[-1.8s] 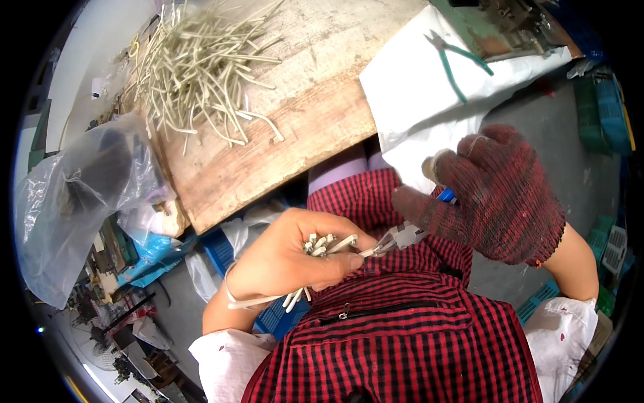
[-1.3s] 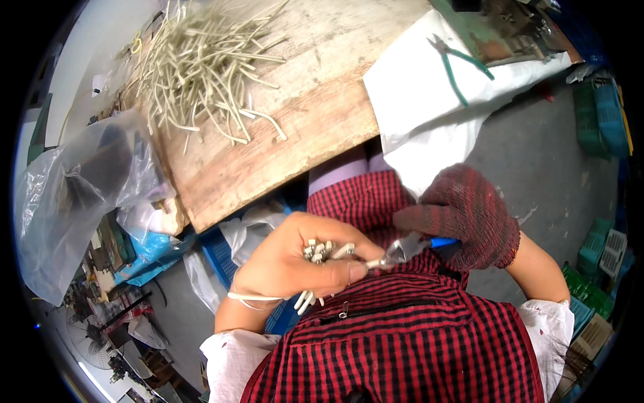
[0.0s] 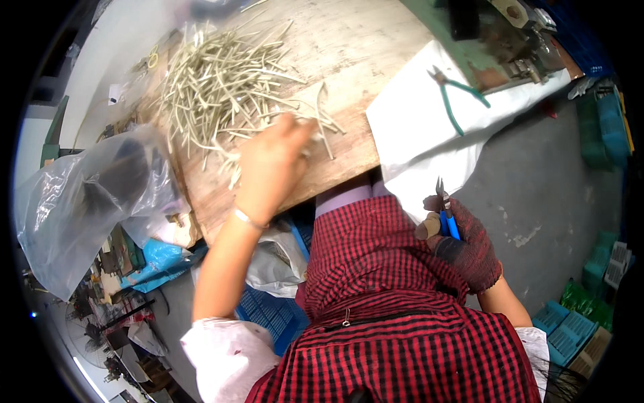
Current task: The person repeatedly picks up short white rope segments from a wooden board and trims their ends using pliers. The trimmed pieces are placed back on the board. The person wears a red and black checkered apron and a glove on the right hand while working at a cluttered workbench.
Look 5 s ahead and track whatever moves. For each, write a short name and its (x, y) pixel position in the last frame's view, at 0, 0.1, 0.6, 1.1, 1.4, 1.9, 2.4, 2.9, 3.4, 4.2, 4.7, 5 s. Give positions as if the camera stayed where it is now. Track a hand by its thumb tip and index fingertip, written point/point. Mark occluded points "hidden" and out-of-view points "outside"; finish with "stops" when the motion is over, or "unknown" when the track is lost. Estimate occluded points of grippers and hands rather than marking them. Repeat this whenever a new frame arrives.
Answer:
blue-handled pliers: (445, 207) (433, 205) (387, 232) (391, 243) (398, 258) (407, 266) (450, 225) (438, 209) (380, 232) (409, 257) (433, 228) (440, 219)
large bunch of white rope segments: (247, 159) (257, 145) (314, 257) (310, 267) (317, 272) (323, 278) (331, 245) (246, 171) (312, 264) (321, 270) (265, 121) (265, 152)
white rope segment: (324, 139) (326, 152) (337, 228) (352, 251) (363, 272) (367, 282) hidden hidden hidden hidden hidden hidden
left hand: (300, 146)/(311, 124) (310, 153)/(328, 135) (339, 242)/(343, 211) (349, 261)/(360, 243) (351, 289)/(365, 266) (353, 297)/(370, 273) (362, 236)/(372, 225) (278, 143)/(264, 122) (337, 247)/(345, 216) (352, 289)/(369, 268) (324, 121)/(336, 113) (303, 127)/(298, 101)
right hand: (431, 238)/(429, 209) (426, 240)/(419, 208) (405, 255)/(387, 207) (430, 239)/(399, 218) (429, 233)/(403, 227) (434, 249)/(409, 238) (441, 230)/(434, 198) (410, 241)/(405, 218) (410, 245)/(378, 205) (443, 235)/(420, 228) (440, 240)/(429, 207) (432, 244)/(429, 204)

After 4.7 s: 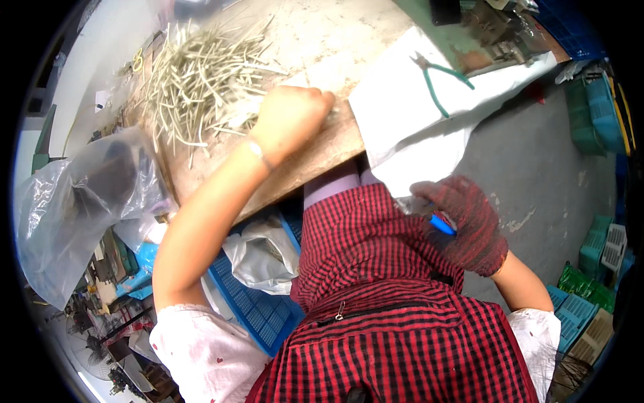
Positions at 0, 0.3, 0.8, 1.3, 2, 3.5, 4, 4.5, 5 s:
blue-handled pliers: (425, 212) (431, 202) (365, 218) (379, 224) (397, 252) (414, 192) (364, 220) (374, 227) (385, 256)
large bunch of white rope segments: (252, 113) (249, 137) (303, 252) (299, 252) (310, 266) (225, 191) (306, 261) (301, 260) (311, 270)
left hand: (310, 111)/(322, 102) (286, 111)/(281, 86) (328, 230)/(333, 206) (332, 241)/(343, 224) (344, 277)/(359, 255) (250, 178)/(239, 128) (333, 244)/(338, 211) (331, 248)/(340, 218) (336, 291)/(353, 266)
right hand: (432, 224)/(419, 190) (424, 228)/(419, 188) (390, 230)/(361, 190) (415, 217)/(384, 193) (428, 235)/(402, 218) (410, 225)/(403, 196) (382, 229)/(356, 185) (413, 217)/(378, 194) (414, 229)/(386, 224)

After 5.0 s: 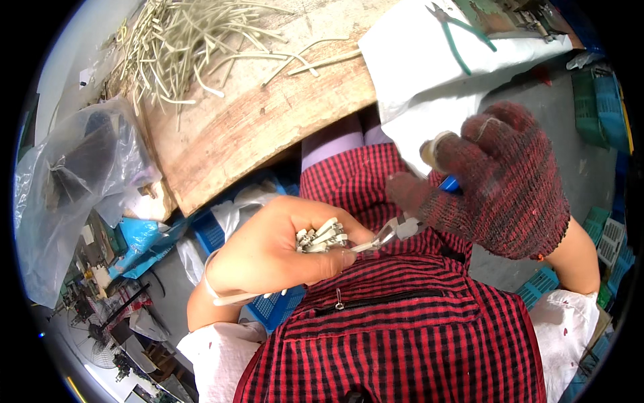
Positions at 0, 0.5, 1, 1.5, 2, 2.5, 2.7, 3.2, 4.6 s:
blue-handled pliers: (404, 227) (414, 224) (455, 172) (419, 183) (387, 185) (407, 218) (407, 226) (406, 219) (383, 184)
large bunch of white rope segments: (314, 245) (309, 242) (297, 120) (227, 172) (300, 226) (307, 239) (318, 240) (310, 237) (296, 228)
white rope segment: (324, 62) (324, 62) (324, 62) (255, 200) (335, 191) (359, 239) (366, 246) (358, 236) hidden
left hand: (346, 270)/(366, 238) (348, 261)/(364, 231) (311, 108)/(316, 91) (265, 137)/(258, 115) (340, 206)/(344, 170) (345, 265)/(363, 230) (349, 271)/(368, 236) (346, 260)/(359, 228) (331, 205)/(339, 169)
right hand: (438, 196)/(408, 187) (447, 210)/(422, 193) (446, 185)/(443, 143) (413, 233)/(401, 177) (421, 199)/(395, 146) (442, 194)/(415, 178) (440, 188)/(412, 184) (436, 200)/(415, 185) (415, 212)/(385, 146)

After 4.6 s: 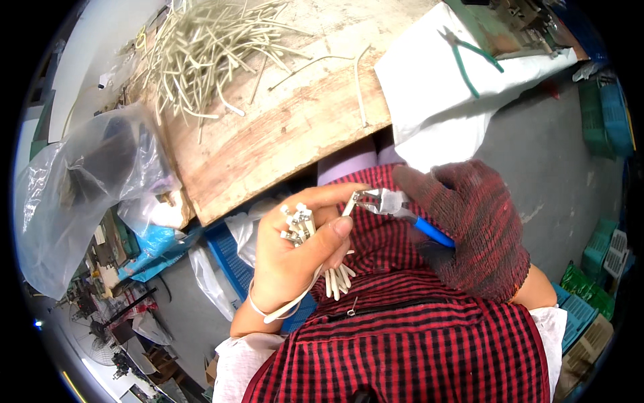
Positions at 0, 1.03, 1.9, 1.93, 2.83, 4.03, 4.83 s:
blue-handled pliers: (394, 204) (420, 244) (450, 194) (452, 186) (394, 207) (402, 234) (455, 179)
large bunch of white rope segments: (314, 242) (327, 256) (281, 81) (282, 85) (319, 240) (320, 252) hidden
white rope segment: (358, 89) (358, 89) (350, 77) (351, 79) (350, 209) (360, 251) hidden
left hand: (347, 222)/(354, 189) (362, 277)/(377, 246) (341, 122)/(361, 106) (346, 123)/(364, 107) (352, 220)/(360, 191) (358, 268)/(364, 245) (265, 214)/(266, 210)
right hand: (423, 229)/(397, 170) (447, 219)/(431, 207) (435, 224)/(431, 193) (436, 220)/(429, 190) (418, 220)/(390, 173) (435, 218)/(408, 209) (436, 207)/(435, 165)

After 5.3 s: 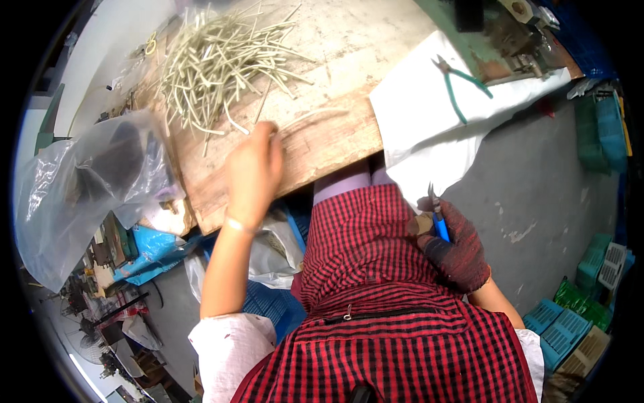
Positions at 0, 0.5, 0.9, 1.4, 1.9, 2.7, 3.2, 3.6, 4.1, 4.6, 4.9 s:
blue-handled pliers: (436, 210) (382, 218) (393, 242) (400, 255) (417, 225) (379, 192) (379, 226) (399, 256) (431, 224) (434, 208) (406, 212)
small bunch of white rope segments: hidden hidden hidden hidden hidden (310, 248) (303, 262) (316, 271) (297, 255) (334, 162) (318, 246)
white rope segment: (302, 118) (342, 227) (355, 253) (362, 269) hidden hidden hidden hidden hidden hidden hidden
left hand: (280, 137)/(277, 132) (339, 232)/(347, 206) (351, 260)/(364, 242) (357, 281)/(370, 264) (285, 91)/(294, 81) (325, 223)/(329, 192) (336, 244)/(349, 221) (352, 285)/(370, 262) (323, 236)/(337, 225) (324, 155)/(345, 142) (350, 228)/(359, 190)
right hand: (421, 241)/(421, 206) (400, 237)/(379, 193) (430, 235)/(402, 213) (430, 235)/(408, 224) (414, 242)/(409, 207) (378, 229)/(368, 184) (404, 242)/(378, 201) (424, 229)/(403, 223) (428, 235)/(416, 204) (420, 238)/(421, 194) (413, 239)/(400, 190)

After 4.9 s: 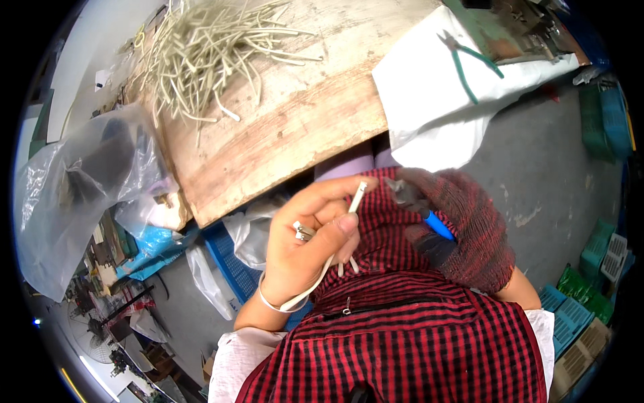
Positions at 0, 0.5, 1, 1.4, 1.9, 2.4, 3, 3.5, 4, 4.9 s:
blue-handled pliers: (415, 199) (407, 241) (417, 253) (468, 197) (455, 180) (413, 202) (393, 203) (401, 178) (425, 171) (413, 225)
small bunch of white rope segments: (317, 240) (311, 262) (313, 270) (299, 149) (312, 156) (334, 237) (346, 237) (357, 237) (363, 241) (366, 242)
left hand: (352, 220)/(361, 176) (350, 267)/(371, 243) (364, 286)/(382, 256) (326, 131)/(327, 117) (349, 128)/(341, 113) (372, 219)/(379, 189) (379, 224)/(388, 205) (387, 230)/(397, 216) (391, 240)/(396, 218) (397, 248)/(394, 218)
right hand: (421, 228)/(408, 175) (445, 221)/(420, 204) (449, 226)/(428, 216) (454, 208)/(453, 168) (439, 215)/(440, 175) (413, 225)/(407, 177) (394, 228)/(384, 173) (392, 202)/(395, 148) (405, 198)/(411, 157) (411, 233)/(403, 189)

